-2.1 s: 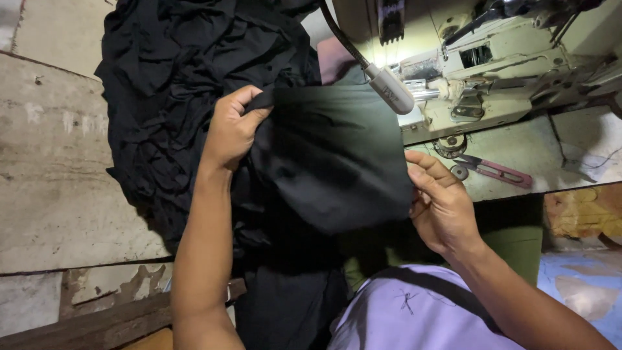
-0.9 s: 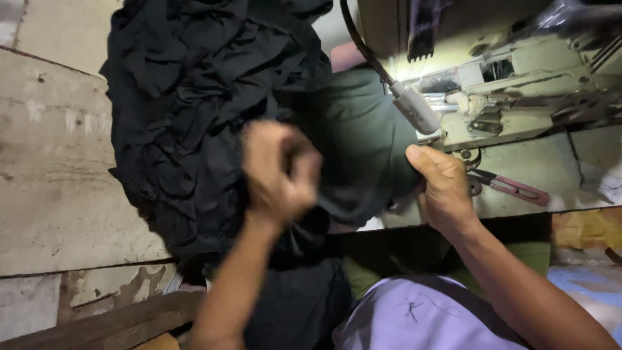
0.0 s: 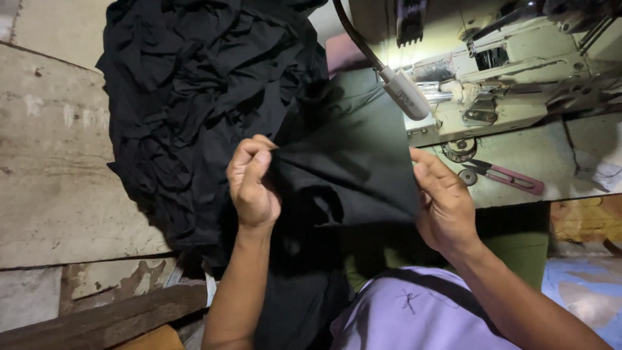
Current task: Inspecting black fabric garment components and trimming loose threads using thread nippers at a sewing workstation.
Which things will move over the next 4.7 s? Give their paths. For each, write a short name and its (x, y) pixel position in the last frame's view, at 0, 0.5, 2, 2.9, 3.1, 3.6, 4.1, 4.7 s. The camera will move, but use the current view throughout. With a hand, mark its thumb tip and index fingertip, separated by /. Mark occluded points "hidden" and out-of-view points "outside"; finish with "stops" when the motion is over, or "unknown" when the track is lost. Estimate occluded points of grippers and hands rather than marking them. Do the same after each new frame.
black fabric garment: (338, 173) (339, 171) (349, 170) (347, 176) (346, 186) stops
left hand: (268, 154)/(272, 159) (273, 139)/(279, 143) (327, 187)/(326, 193) (345, 205)/(331, 189) (336, 234)/(342, 217) (303, 195)/(314, 165) (325, 204)/(316, 179) (335, 221)/(336, 192)
right hand: (420, 172)/(408, 162) (416, 167)/(419, 191) (411, 160)/(398, 157) (408, 154)/(400, 159) (416, 154)/(411, 153) (414, 159)/(403, 148) (416, 164)/(414, 186) (411, 160)/(404, 167)

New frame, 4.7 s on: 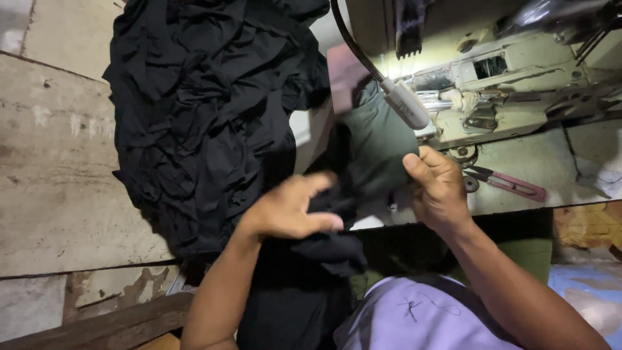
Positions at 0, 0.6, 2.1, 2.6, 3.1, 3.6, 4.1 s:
black fabric garment: (352, 185) (351, 186) (342, 179) (344, 175) (340, 173) (338, 177) (334, 165)
left hand: (339, 221)/(339, 194) (313, 209)/(325, 190) (304, 174)/(311, 147) (321, 161)/(326, 138) (293, 162)/(300, 132) (309, 158)/(310, 122) (310, 124)/(305, 103)
right hand: (413, 162)/(406, 169) (425, 176)/(417, 175) (413, 181)/(409, 189) (410, 180)/(411, 190) (421, 172)/(419, 188) (421, 184)/(427, 203) (426, 160)/(424, 177)

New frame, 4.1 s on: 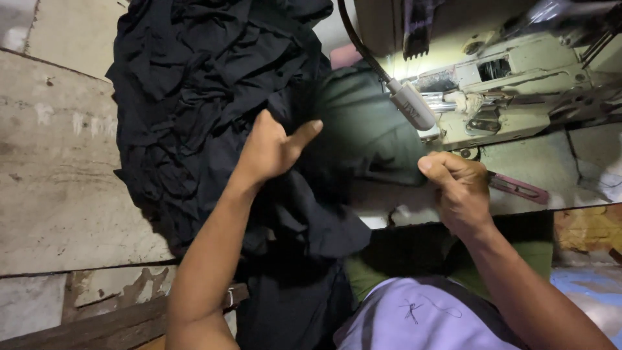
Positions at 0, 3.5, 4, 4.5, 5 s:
black fabric garment: (335, 165) (333, 188) (336, 188) (317, 189) (319, 195)
pink thread nippers: (512, 187) (512, 187) (512, 187) (512, 187) (482, 159)
left hand: (313, 124)/(308, 103) (382, 89)/(379, 75) (377, 89)/(371, 86) (327, 106)/(332, 109) (327, 127)/(335, 132)

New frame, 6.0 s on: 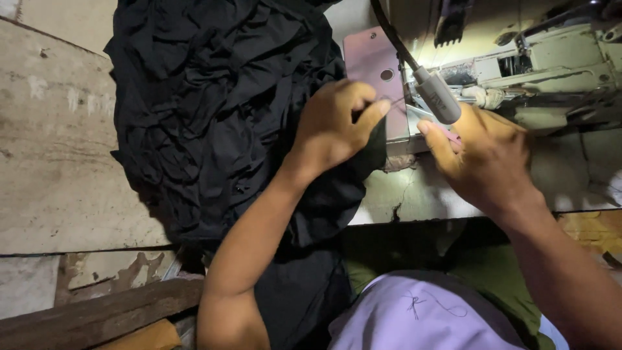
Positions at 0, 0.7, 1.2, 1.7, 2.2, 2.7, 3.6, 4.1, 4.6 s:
black fabric garment: (332, 190) (337, 199) (339, 113) (336, 182) (335, 180) (354, 183) (352, 187) (349, 188) (309, 161)
pink thread nippers: (435, 126) (394, 122) (423, 120) (408, 114) (395, 110) (454, 140) hidden hidden (486, 182)
left hand: (380, 105)/(372, 108) (368, 110)/(368, 109) (386, 165)/(371, 153) (355, 114)/(368, 107) (344, 122)/(363, 113) (393, 122)/(403, 125) (403, 127)/(432, 115) (397, 132)/(433, 99) (285, 29)/(286, 35)
right hand: (427, 127)/(452, 138) (389, 133)/(406, 134) (418, 129)/(446, 142) (407, 122)/(415, 107) (401, 118)/(410, 115) (421, 127)/(430, 135) (437, 143)/(425, 156) (427, 142)/(415, 149) (488, 167)/(490, 175)

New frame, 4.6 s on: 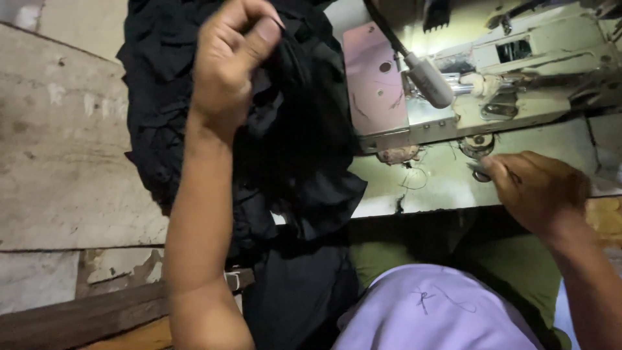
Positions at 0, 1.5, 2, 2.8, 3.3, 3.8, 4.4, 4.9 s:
black fabric garment: (306, 151) (243, 135) (249, 144) (351, 195) (342, 193) (331, 243) (349, 201) (359, 201)
pink thread nippers: (488, 171) (526, 184) stops
left hand: (278, 25)/(280, 31) (118, 32)/(114, 18) (115, 22)/(102, 27) (379, 121)/(388, 113) (334, 73)/(345, 78) (338, 203)/(330, 201) (367, 134)/(380, 116) (383, 141)/(383, 131)

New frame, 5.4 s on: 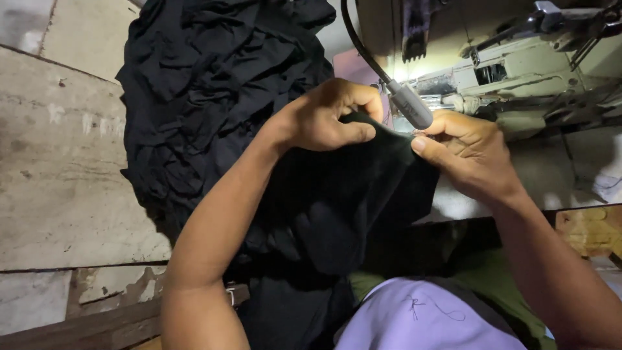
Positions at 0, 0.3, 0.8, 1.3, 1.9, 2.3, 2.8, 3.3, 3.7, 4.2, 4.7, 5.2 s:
black fabric garment: (345, 194) (351, 198) (359, 193) (354, 198) (343, 206) (351, 206) (363, 196) (360, 190) (357, 193) (361, 179) (363, 171) (356, 162)
left hand: (373, 135)/(372, 132) (379, 135)/(371, 129) (382, 127)/(374, 131) (371, 127)/(368, 130) (351, 152)/(354, 141) (379, 150)/(378, 152) (369, 147)/(373, 141) (371, 122)/(364, 124) (377, 108)/(373, 113) (376, 86)/(372, 85) (376, 78)/(370, 81) (335, 197)/(333, 183)
right hand: (417, 142)/(420, 147) (411, 140)/(415, 151) (507, 95)/(509, 89) (431, 206)/(433, 207) (403, 161)/(415, 167) (414, 149)/(414, 154) (416, 158)/(421, 139) (409, 149)/(409, 144) (410, 162)/(410, 169) (412, 159)/(428, 177) (410, 157)/(440, 179) (415, 157)/(411, 158)

